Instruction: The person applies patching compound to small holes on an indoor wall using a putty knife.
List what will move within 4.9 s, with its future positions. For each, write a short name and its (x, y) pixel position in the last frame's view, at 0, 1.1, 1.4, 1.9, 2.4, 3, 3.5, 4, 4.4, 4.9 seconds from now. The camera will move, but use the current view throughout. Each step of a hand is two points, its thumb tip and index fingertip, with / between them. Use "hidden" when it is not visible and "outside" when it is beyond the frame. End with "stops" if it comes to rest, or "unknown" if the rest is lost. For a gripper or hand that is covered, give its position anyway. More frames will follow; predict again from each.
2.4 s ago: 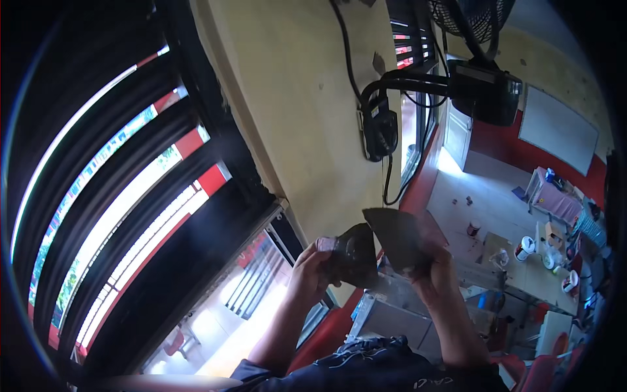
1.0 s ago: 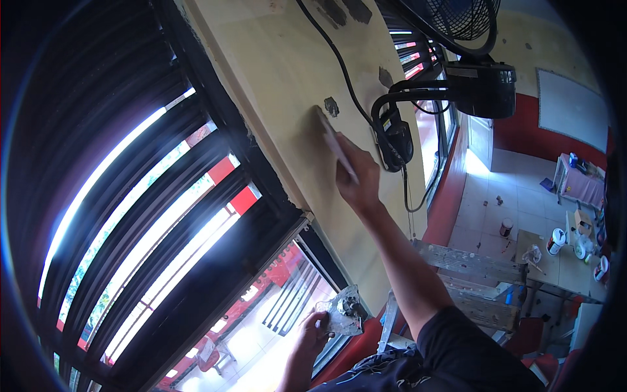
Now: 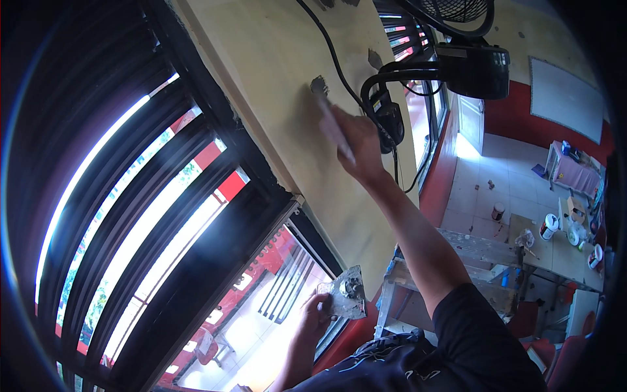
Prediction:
wide putty knife with pink handle: (333, 123) (328, 127) (320, 111) (315, 114) (318, 124) (336, 99) (360, 131) (375, 186) (401, 249) (387, 207)
putty knife covered in gray compound: (344, 295) (297, 224) (306, 240) (295, 261) (291, 265) (300, 270) (311, 272) (336, 252) (336, 244) (356, 261)
left hand: (324, 296)/(327, 290) (266, 227)/(272, 235) (278, 239)/(289, 231) (267, 263)/(277, 254) (266, 273)/(274, 267) (273, 274)/(281, 272) (284, 278)/(288, 288) (306, 259)/(315, 259) (316, 255)/(322, 250) (325, 261)/(334, 245)
right hand: (339, 138)/(334, 106) (329, 143)/(328, 114) (331, 134)/(327, 102) (314, 137)/(318, 109) (333, 136)/(322, 107) (341, 120)/(340, 92) (356, 146)/(353, 130) (382, 201)/(372, 196) (405, 265)/(390, 253) (400, 200)/(388, 171)

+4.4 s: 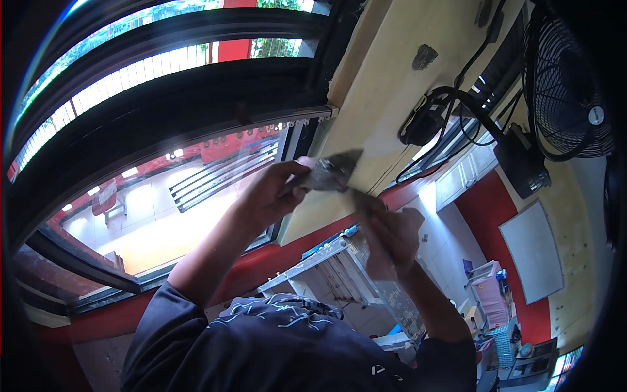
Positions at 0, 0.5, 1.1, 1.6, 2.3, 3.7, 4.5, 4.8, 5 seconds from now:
wide putty knife with pink handle: (380, 220) (395, 178) (415, 198) (395, 219) (385, 212) (418, 83) (399, 60) (417, 61) (380, 54)
putty knife covered in gray compound: (327, 172) (341, 200) (325, 213) (318, 218) (329, 204) (283, 219) stops
left hand: (302, 168)/(309, 168) (314, 179)/(330, 172) (300, 189)/(313, 182) (301, 192)/(308, 191) (308, 189)/(314, 187) (265, 213)/(275, 206) (271, 213)/(278, 206) (271, 211)/(282, 204) (265, 212)/(276, 205)
right hand: (370, 236)/(371, 217) (415, 182)/(416, 154) (425, 201)/(427, 174) (406, 220)/(418, 182) (400, 212)/(403, 184) (408, 103)/(430, 83) (391, 82)/(421, 61) (408, 79)/(435, 63) (382, 79)/(410, 55)

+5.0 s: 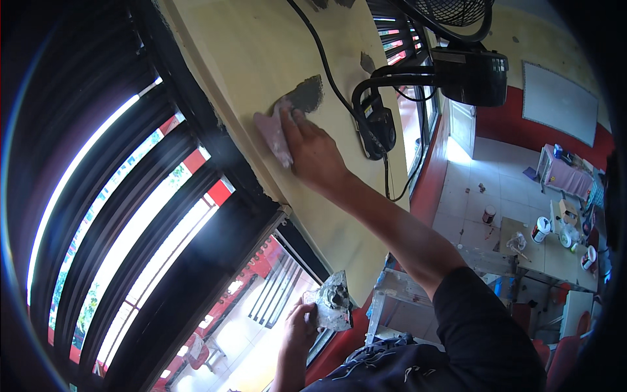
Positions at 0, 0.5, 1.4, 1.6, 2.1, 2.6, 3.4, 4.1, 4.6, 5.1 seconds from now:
wide putty knife with pink handle: (275, 130) (308, 132) (308, 134) (330, 103) (324, 106) (323, 96) (354, 229) (392, 186) (388, 216) (347, 109)
putty knife covered in gray compound: (330, 302) (331, 301) (333, 301) (337, 299) (335, 301) (330, 306) (334, 247) (347, 252) (337, 253) (323, 297)
left hand: (310, 307)/(316, 296) (311, 303)/(314, 295) (313, 301)/(315, 295) (315, 302)/(319, 294) (315, 305)/(319, 294) (308, 312)/(312, 301) (305, 243)/(321, 238) (321, 252)/(328, 244) (312, 256)/(319, 245) (304, 301)/(307, 282)
right hand: (299, 145)/(294, 106) (324, 150)/(307, 109) (321, 149)/(302, 111) (335, 128)/(325, 90) (331, 128)/(323, 94) (331, 110)/(322, 85) (373, 250)/(356, 232) (410, 185)/(396, 164) (397, 209)/(387, 194) (353, 121)/(350, 96)

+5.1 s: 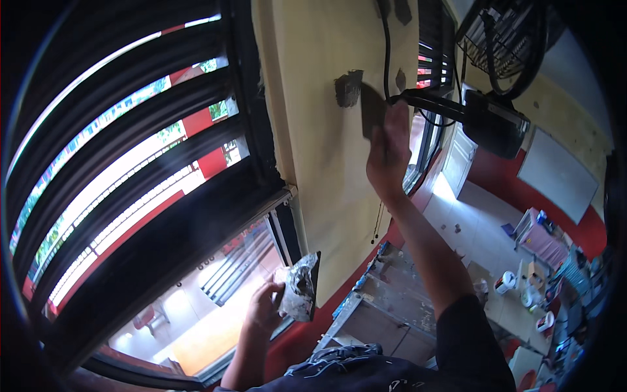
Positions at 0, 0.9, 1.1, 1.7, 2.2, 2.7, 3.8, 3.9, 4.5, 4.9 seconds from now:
wide putty knife with pink handle: (382, 118) (341, 108) (380, 100) (354, 97) (351, 102) (357, 99) (395, 261) (400, 252) (415, 237) (438, 235)
putty knife covered in gray compound: (298, 287) (290, 289) (292, 290) (289, 296) (294, 295) (283, 297) (318, 246) (319, 256) (303, 303) (317, 284)
left hand: (278, 286)/(285, 268) (272, 289)/(280, 277) (275, 289)/(283, 275) (274, 295)/(280, 279) (275, 295)/(284, 281) (267, 296)/(274, 282) (293, 248)/(304, 246) (287, 265)/(297, 260) (282, 306)/(285, 295) (298, 281)/(304, 272)
right hand: (383, 129)/(390, 106) (341, 135)/(340, 102) (379, 108)/(384, 84) (353, 119)/(352, 92) (353, 116)/(349, 89) (352, 111)/(355, 87) (397, 282)/(398, 266) (407, 278)/(407, 259) (417, 249)/(412, 232) (439, 244)/(442, 238)

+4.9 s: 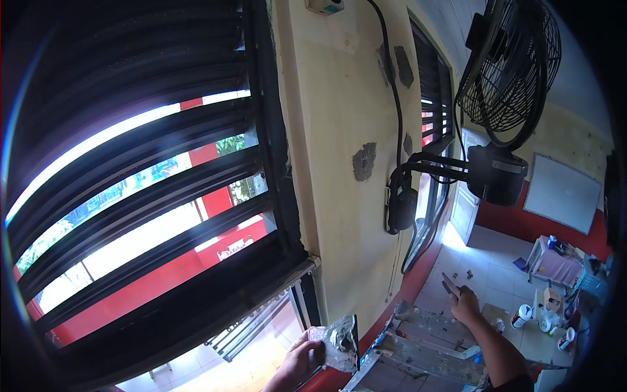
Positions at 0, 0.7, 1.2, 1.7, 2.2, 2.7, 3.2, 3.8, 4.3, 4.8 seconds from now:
wide putty knife with pink handle: (451, 286) (438, 301) (442, 300) (445, 304) (446, 329) (437, 334) (435, 326) (486, 195) (428, 93) (427, 83)
putty knife covered in gray compound: (336, 345) (348, 352) (342, 369) (356, 352) (369, 292) (370, 272) (345, 241) (330, 272) (271, 299) (257, 316)
left hand: (317, 343)/(323, 334) (327, 355)/(331, 349) (319, 374)/(329, 377) (335, 349)/(339, 338) (353, 268)/(365, 267) (345, 246)/(360, 261) (312, 228)/(327, 218) (300, 265)/(317, 256) (241, 292)/(262, 282) (228, 307)/(240, 294)
right hand: (453, 295)/(455, 288) (439, 309)/(444, 306) (440, 307)/(447, 306) (446, 314)/(453, 310) (444, 337)/(446, 324) (437, 343)/(436, 322) (437, 328)/(437, 330) (483, 213)/(481, 180) (425, 97)/(434, 85) (420, 81)/(424, 85)

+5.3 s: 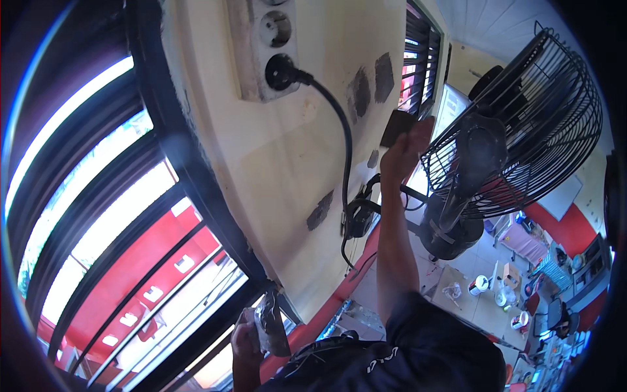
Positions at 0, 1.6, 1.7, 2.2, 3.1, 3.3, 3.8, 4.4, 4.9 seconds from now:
wide putty knife with pink handle: (407, 132) (399, 274) (395, 272) (365, 289) (355, 302) (356, 302) (351, 289) (350, 213) (309, 207)
putty knife covered in gray compound: (269, 324) (307, 291) (305, 294) (292, 292) (299, 307) (299, 308) (300, 309) (284, 313) (279, 319)
left hand: (249, 324)/(255, 311) (285, 289)/(291, 279) (280, 296)/(285, 283) (267, 300)/(267, 281) (276, 305)/(281, 289) (277, 307)/(283, 292) (273, 307)/(281, 292) (262, 315)/(271, 304) (255, 313)/(265, 306)
right hand: (402, 139)/(411, 127) (406, 288)/(402, 278) (407, 280)/(401, 269) (373, 309)/(373, 294) (373, 299)/(361, 285) (372, 296)/(359, 278) (370, 293)/(355, 270) (343, 226)/(347, 208) (297, 225)/(309, 200)

